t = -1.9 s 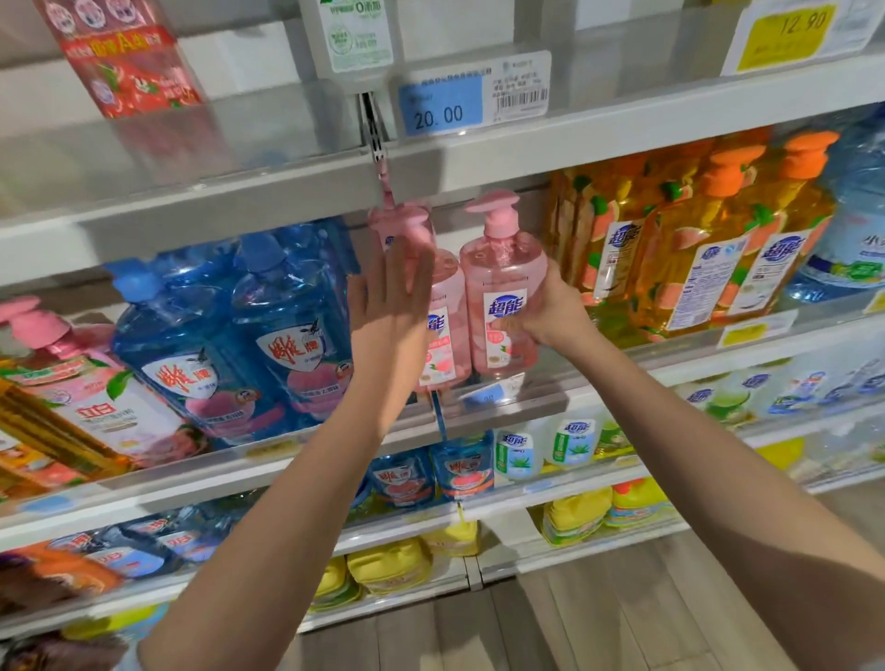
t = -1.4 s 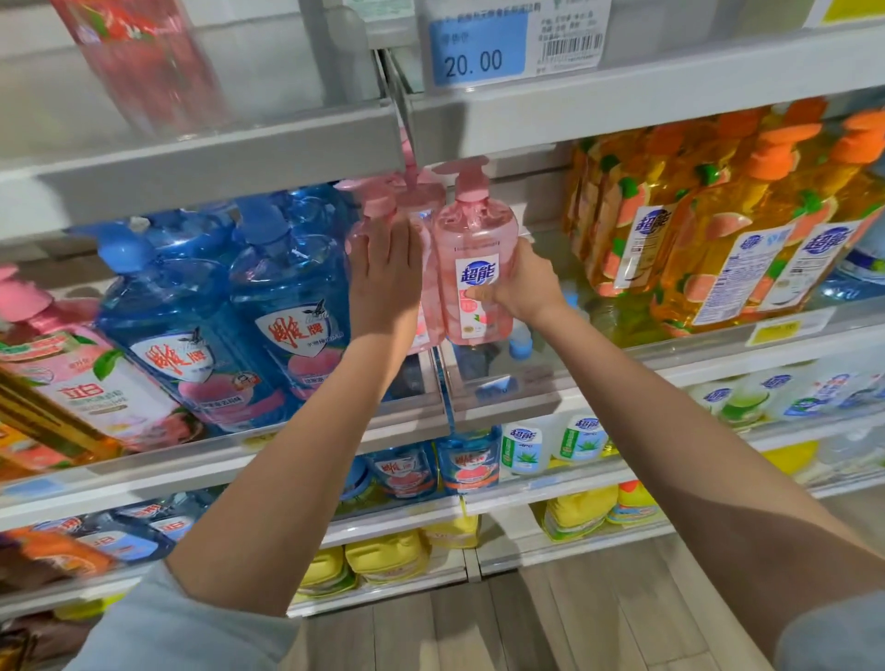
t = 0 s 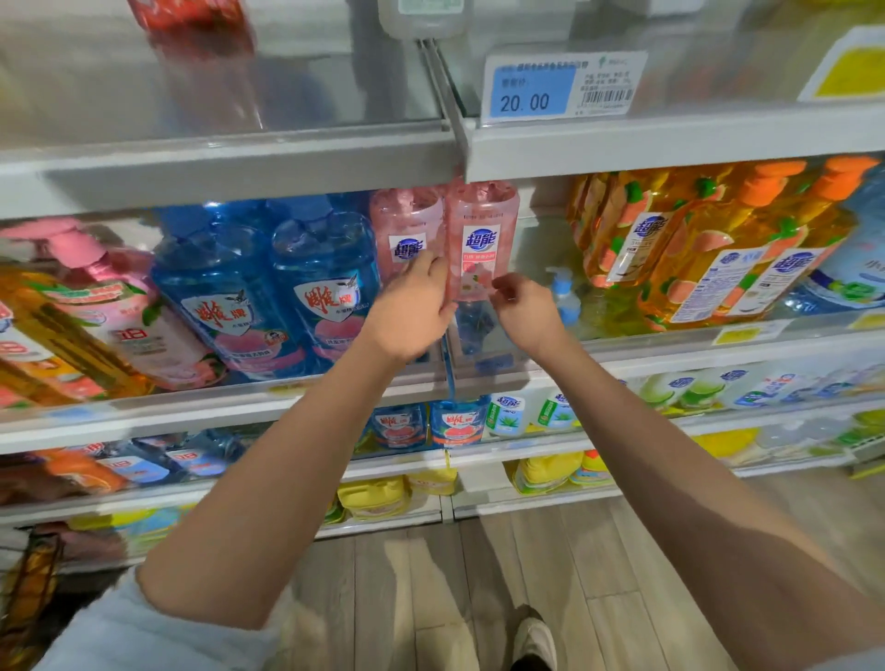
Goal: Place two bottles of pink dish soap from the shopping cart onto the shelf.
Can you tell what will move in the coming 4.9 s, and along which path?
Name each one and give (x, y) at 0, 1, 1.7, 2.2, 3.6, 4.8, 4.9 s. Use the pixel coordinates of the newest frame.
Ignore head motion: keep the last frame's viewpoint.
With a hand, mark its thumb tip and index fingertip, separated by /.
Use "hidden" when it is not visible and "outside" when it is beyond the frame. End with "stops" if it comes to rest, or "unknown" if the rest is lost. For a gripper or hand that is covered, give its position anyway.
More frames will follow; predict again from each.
pink dish soap pump bottle: (408, 242) hidden hidden hidden hidden (429, 228) (429, 228)
pink dish soap pump bottle with promo tag: hidden outside outside outside hidden (534, 304) (535, 293)
pink dish soap pump bottle: hidden outside outside outside hidden (657, 288) (642, 274)
left hand: (451, 294)/(443, 255) outside outside outside unknown
right hand: (494, 290)/(493, 289) outside outside outside outside (600, 332)/(657, 255) (593, 321)/(645, 247)

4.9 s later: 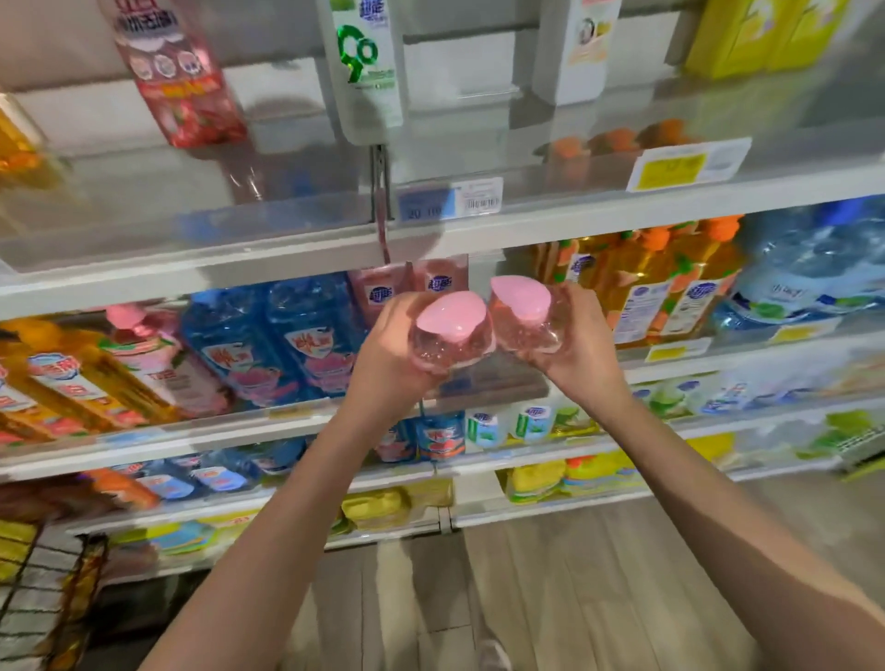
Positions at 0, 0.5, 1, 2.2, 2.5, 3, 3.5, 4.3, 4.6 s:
pink dish soap pump bottle with promo tag: (449, 338) (433, 334) (423, 328) (410, 308) (401, 305) (390, 301) (386, 302) (404, 334) (404, 334)
pink dish soap pump bottle: (527, 321) (514, 317) (505, 300) (496, 281) (493, 273) (486, 280) (486, 280) (486, 280) hidden
left hand: (462, 372)/(432, 301) (449, 351)/(416, 299) (424, 336)/(398, 283) (405, 320)/(418, 287) (400, 327)/(409, 289) (393, 307)/(399, 282) (383, 302)/(402, 286) (105, 499)/(120, 495) outside
right hand: (508, 353)/(546, 295) (509, 324)/(536, 284) (506, 304)/(525, 251) (513, 282)/(522, 227) (508, 274)/(516, 227) (410, 352)/(422, 316) (410, 346)/(423, 320) (184, 482)/(181, 479) outside

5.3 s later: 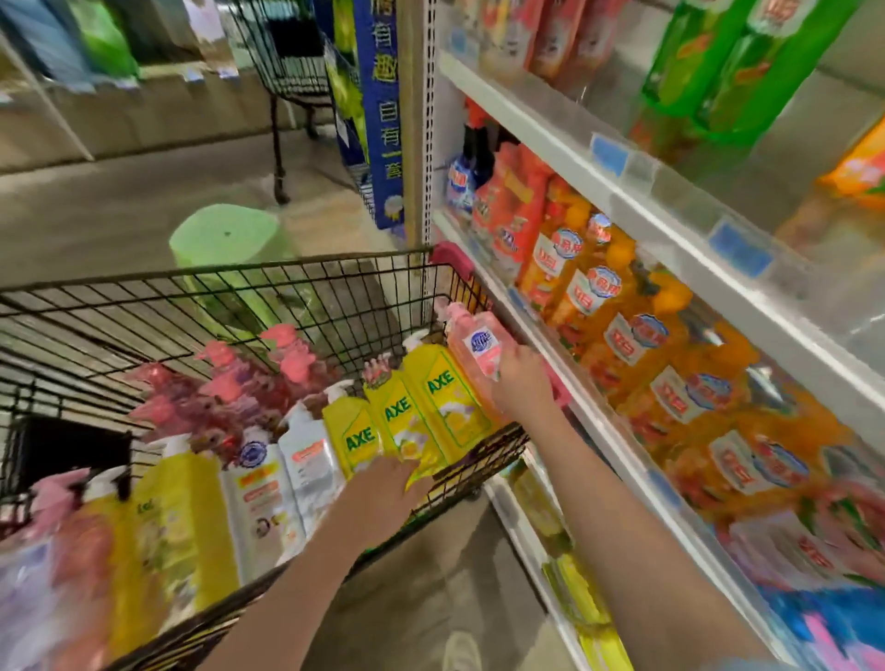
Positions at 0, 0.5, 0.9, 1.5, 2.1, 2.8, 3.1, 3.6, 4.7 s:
pink dish soap pump bottle: (487, 354) (490, 355) (434, 367) (245, 460) (222, 480) (260, 461) (289, 453) outside outside
pink dish soap pump bottle: (48, 588) (48, 588) (48, 588) (48, 588) (46, 615) (10, 555) (42, 486) (471, 657) outside
left hand: (430, 474)/(419, 457) (430, 472)/(409, 451) (386, 411)/(384, 410) (226, 423)/(181, 398) (111, 520)/(82, 512) (86, 486)/(58, 470) (134, 430)/(77, 406) (521, 634)/(485, 479) unknown
right hand: (479, 363)/(502, 342) (465, 363)/(498, 333) (416, 389)/(442, 340) (263, 462)/(247, 426) (193, 504)/(235, 452) (221, 491)/(279, 434) (276, 490)/(303, 423) outside/(666, 630) unknown

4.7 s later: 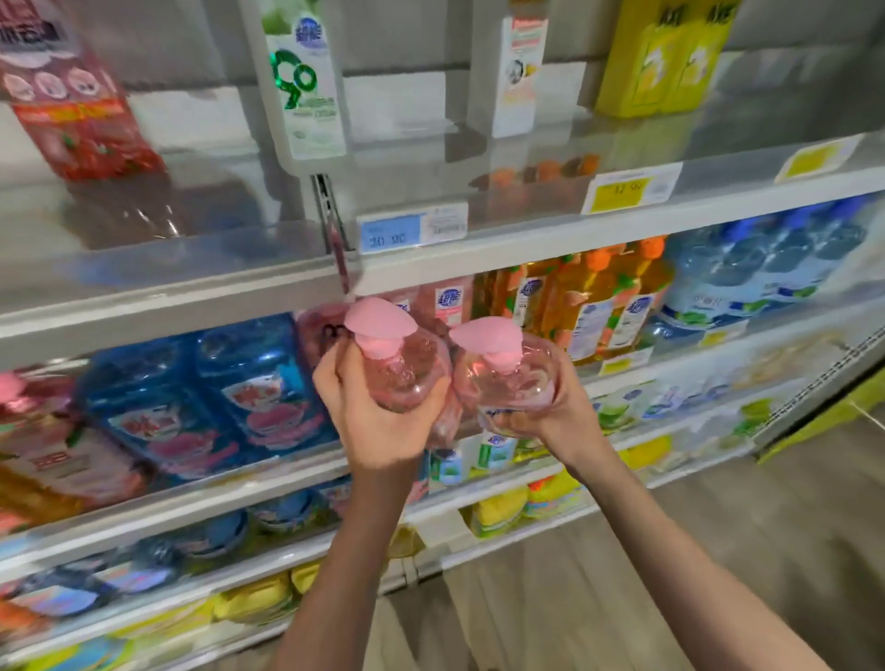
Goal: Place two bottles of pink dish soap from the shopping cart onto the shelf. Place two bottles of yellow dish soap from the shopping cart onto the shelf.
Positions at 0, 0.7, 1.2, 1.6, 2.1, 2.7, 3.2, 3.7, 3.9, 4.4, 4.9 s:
pink dish soap pump bottle: (503, 382) (504, 327) (486, 341) (479, 346) (470, 326) (468, 321) (468, 327) (462, 334) (462, 334) hidden hidden
pink dish soap pump bottle: (404, 369) (432, 325) (420, 339) (415, 344) (414, 337) (411, 337) (412, 335) (414, 351) (414, 351) (414, 351) hidden
left hand: (442, 377)/(368, 335) (471, 326)/(403, 299) (466, 337)/(406, 344) (430, 387)/(428, 324) (397, 356)/(419, 304) (392, 356)/(420, 295) (402, 365)/(415, 305) (333, 419)/(316, 392) (193, 520)/(176, 490) outside unknown
right hand: (495, 434)/(519, 355) (496, 363)/(513, 296) (482, 366)/(493, 308) (487, 367)/(501, 284) (485, 347)/(489, 273) (475, 344)/(486, 270) (475, 347)/(495, 276) (413, 443)/(414, 434) (287, 516)/(286, 488) outside outside

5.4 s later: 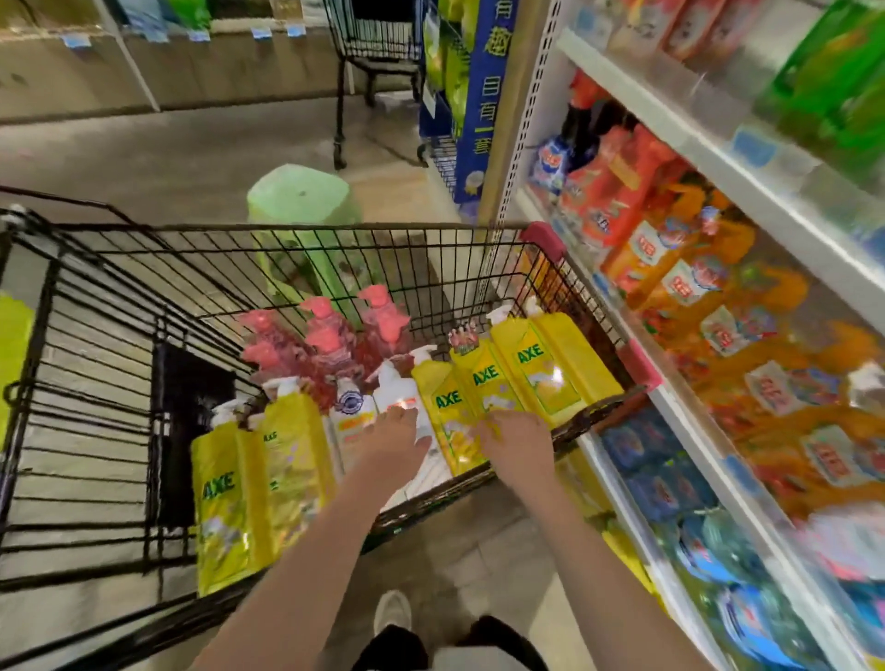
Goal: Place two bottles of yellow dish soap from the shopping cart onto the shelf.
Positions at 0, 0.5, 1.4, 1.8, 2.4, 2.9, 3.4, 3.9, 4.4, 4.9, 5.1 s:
yellow AXE dish soap pump bottle: (449, 412) (449, 412) (457, 415) (463, 387) (477, 347) (534, 342) (554, 348) (552, 350) (543, 352) (540, 350) (552, 349)
yellow AXE dish soap pump bottle with promo tag: (488, 386) (488, 386) (488, 386) (488, 386) (478, 392) (470, 398) (465, 414) (469, 417) (471, 406) (470, 394) (471, 391)
left hand: (428, 432)/(413, 404) (443, 370)/(420, 366) (449, 353)/(417, 366) (460, 374)/(432, 342) (490, 345)/(469, 293) (452, 368)/(442, 372) (479, 352)/(453, 371) (475, 356)/(452, 369) (474, 356)/(458, 362) (470, 393)/(454, 368) (475, 394)/(451, 372)
right hand: (481, 416)/(479, 433) (502, 395)/(498, 396) (502, 400)/(502, 395) (501, 403)/(501, 386) (470, 391)/(472, 341) (520, 349)/(550, 328) (546, 346)/(570, 337) (546, 347)/(568, 338) (538, 349)/(561, 338) (530, 350)/(561, 342) (542, 348)/(578, 342)

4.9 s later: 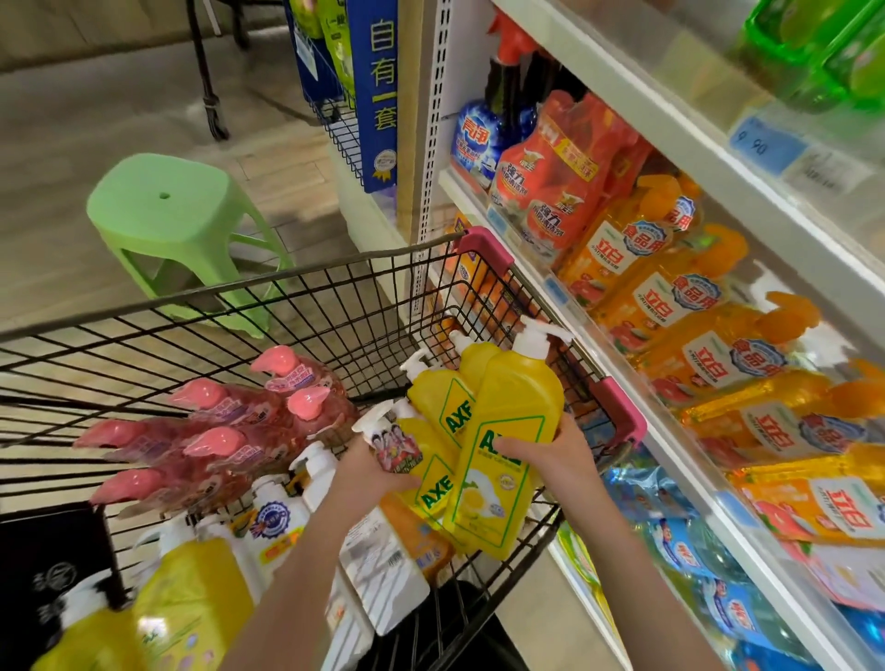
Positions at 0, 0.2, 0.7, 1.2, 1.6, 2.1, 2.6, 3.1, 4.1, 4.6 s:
yellow AXE dish soap pump bottle: (505, 447) (521, 453) (568, 491) (711, 662) outside outside outside hidden hidden hidden
yellow AXE dish soap pump bottle with promo tag: (423, 479) (423, 480) (411, 486) (474, 548) outside outside outside hidden hidden hidden
left hand: (422, 486)/(396, 447) (429, 493)/(393, 459) (436, 495)/(382, 425) (533, 575)/(475, 413) outside outside outside unknown
right hand: (492, 443)/(527, 411) (508, 448)/(550, 417) (543, 503)/(612, 462) (677, 665)/(772, 609) outside outside unknown

